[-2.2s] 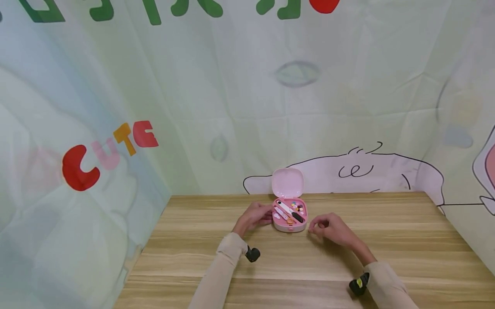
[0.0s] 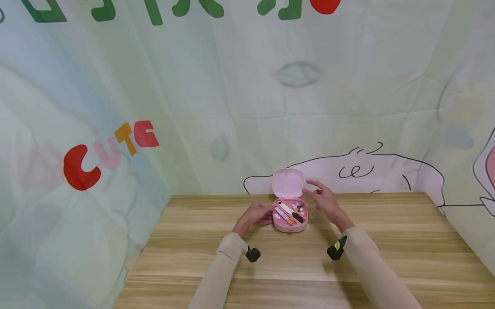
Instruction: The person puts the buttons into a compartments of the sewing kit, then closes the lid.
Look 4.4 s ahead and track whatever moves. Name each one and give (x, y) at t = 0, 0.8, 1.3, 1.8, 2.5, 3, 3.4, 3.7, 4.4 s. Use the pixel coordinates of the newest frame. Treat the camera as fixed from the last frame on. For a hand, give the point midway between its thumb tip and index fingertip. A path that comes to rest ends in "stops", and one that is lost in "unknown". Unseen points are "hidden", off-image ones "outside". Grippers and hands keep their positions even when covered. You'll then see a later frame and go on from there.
pink sewing kit lid: (288, 184) (287, 184) (289, 189) (289, 197) (290, 207) stops
right hand: (295, 185) (293, 180) (295, 182) (293, 196) (291, 211) (288, 214) (284, 211) stops

